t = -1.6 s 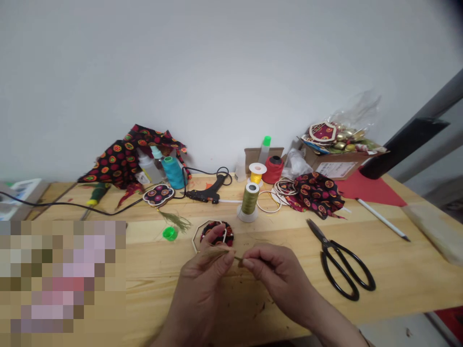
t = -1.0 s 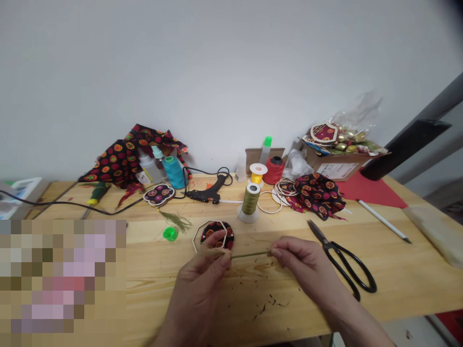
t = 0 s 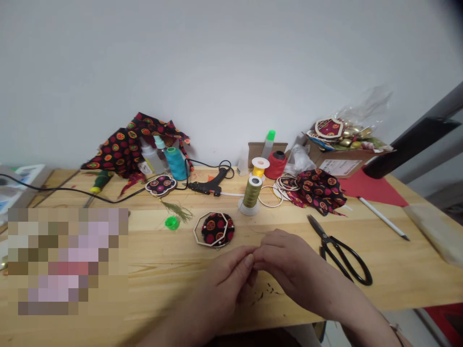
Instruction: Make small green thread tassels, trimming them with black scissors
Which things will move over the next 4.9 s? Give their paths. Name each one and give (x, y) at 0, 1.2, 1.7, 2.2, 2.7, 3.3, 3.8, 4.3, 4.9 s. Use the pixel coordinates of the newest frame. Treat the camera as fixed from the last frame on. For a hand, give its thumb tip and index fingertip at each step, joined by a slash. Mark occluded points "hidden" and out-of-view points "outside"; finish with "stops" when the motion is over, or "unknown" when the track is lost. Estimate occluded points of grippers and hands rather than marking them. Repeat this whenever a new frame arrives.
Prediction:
green thread bundle: hidden (253, 253) (254, 254) (220, 290) (246, 250) (245, 248) (247, 256) (250, 263) (232, 245)
black scissors: (336, 249) (336, 249) (336, 249) (330, 249) (332, 249) (320, 256) (303, 266) (276, 283) (273, 310)
left hand: (256, 253)/(268, 271) (255, 255)/(258, 261) (255, 255)/(259, 261) (236, 237)/(236, 245) (250, 251)/(253, 256) (249, 249)/(252, 255) (251, 255)/(255, 258) (252, 262)/(259, 266) (233, 242)/(234, 247)
right hand: (262, 260)/(257, 278) (280, 232)/(270, 230) (317, 251)/(312, 253) (328, 249)/(327, 253) (344, 263)/(339, 244) unknown

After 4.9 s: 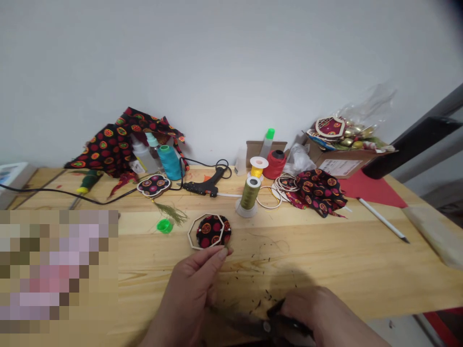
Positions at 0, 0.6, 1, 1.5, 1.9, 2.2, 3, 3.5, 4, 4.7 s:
green thread bundle: (228, 252) (236, 258) (237, 258) (231, 257) (233, 256) (241, 250) (240, 246) (242, 249) (242, 250) (246, 262)
black scissors: (271, 327) (317, 242) (320, 247) stops
left hand: (228, 249)/(230, 253) (237, 255)/(239, 263) (235, 254)/(239, 263) (231, 253)/(232, 261) (233, 252)/(237, 257) (241, 250)/(244, 261) (243, 249)/(245, 248) (244, 252)/(248, 250) (246, 254)/(248, 257) (250, 258)/(256, 267)
right hand: (282, 346)/outside (321, 246)/(323, 241) (270, 263)/(263, 269) (251, 265)/(249, 272) (253, 262)/(254, 272) (244, 254)/(244, 262) (241, 252)/(235, 257) (242, 252)/(238, 261) (241, 256)/(249, 269) (246, 265)/(240, 253)

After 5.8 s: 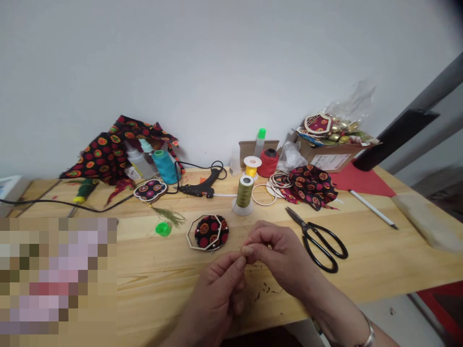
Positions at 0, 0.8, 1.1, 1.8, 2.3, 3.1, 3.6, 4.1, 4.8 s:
green thread bundle: (244, 255) (234, 242) (234, 243) (231, 245) (231, 242) (239, 247) (239, 247) (242, 254) (232, 246)
left hand: (246, 256)/(250, 264) (237, 248)/(238, 251) (236, 249)/(234, 255) (232, 244)/(236, 248) (234, 247)/(237, 253) (242, 255)/(247, 258) (240, 256)/(248, 260) (247, 258)/(255, 256) (231, 245)/(234, 245)
right hand: (245, 249)/(247, 258) (248, 245)/(232, 239) (237, 254)/(228, 248) (233, 257)/(231, 260) (243, 252)/(240, 257) (246, 245)/(243, 252) (248, 239)/(242, 245) (240, 251)/(242, 254) (231, 256)/(216, 258)

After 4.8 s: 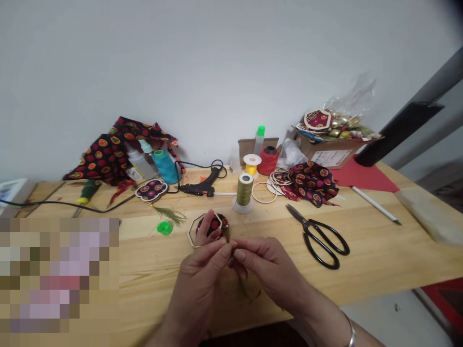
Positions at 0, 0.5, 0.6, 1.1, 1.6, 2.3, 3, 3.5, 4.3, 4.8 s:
green thread bundle: (231, 244) (226, 247) (227, 245) (224, 244) (233, 258) (236, 256) (239, 254) (231, 259) (221, 244) (223, 248)
left hand: (230, 243)/(233, 242) (218, 234)/(220, 234) (214, 233)/(215, 229) (203, 243)/(198, 246) (163, 246)/(188, 233) (243, 251)/(258, 251) (240, 256)/(246, 268) (236, 255)/(241, 265) (220, 238)/(228, 246) (221, 244)/(230, 254)
right hand: (230, 253)/(215, 256) (238, 251)/(232, 262) (242, 249)/(238, 259) (251, 237)/(247, 243) (252, 238)/(251, 250) (245, 264)/(240, 281) (251, 240)/(240, 239) (243, 209)/(233, 211) (253, 148)/(248, 148) unknown

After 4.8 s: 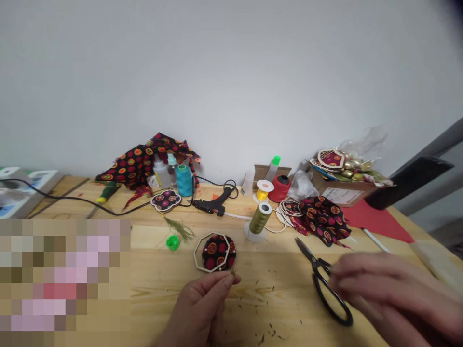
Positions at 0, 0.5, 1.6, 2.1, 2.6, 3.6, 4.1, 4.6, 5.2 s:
green thread bundle: (235, 276) (240, 280) (234, 280) (234, 280) (244, 294) (237, 285) (221, 270) (215, 270) (200, 328)
black scissors: (323, 277) (324, 272) hidden hidden (269, 330) (281, 330) (331, 273) (333, 277) (333, 277)
left hand: (236, 271)/(241, 283) (242, 277)/(244, 288) (238, 281)/(241, 294) (236, 279)/(241, 289) (248, 293)/(259, 300) (240, 285)/(243, 302) (222, 269)/(224, 277) (217, 268)/(220, 272) (210, 267)/(215, 270)

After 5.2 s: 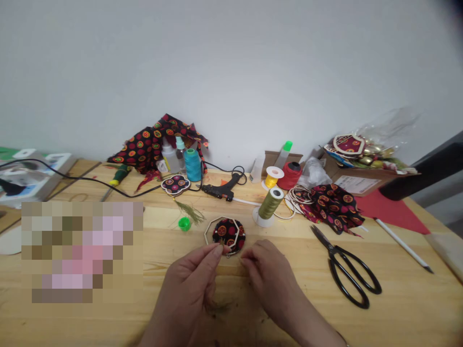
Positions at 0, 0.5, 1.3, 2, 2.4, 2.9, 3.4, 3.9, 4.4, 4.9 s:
green thread bundle: (214, 301) (258, 242) (257, 244) (258, 249) (257, 249) (259, 251) (271, 266) (274, 262) (273, 261) (271, 267)
left hand: (222, 247)/(227, 251) (263, 238)/(265, 246) (259, 243)/(260, 248) (266, 249)/(264, 253) (265, 247)/(264, 251) (269, 248)/(265, 254) (277, 263)/(282, 265) (277, 257)/(276, 274) (277, 261)/(274, 274) (273, 256)/(271, 253)
right hand: (249, 259)/(243, 266) (273, 253)/(274, 265) (271, 257)/(268, 265) (258, 257)/(256, 268) (257, 258)/(255, 269) (264, 257)/(256, 264) (271, 268)/(273, 264) (277, 257)/(284, 265) (275, 255)/(284, 266) (277, 260)/(280, 265)

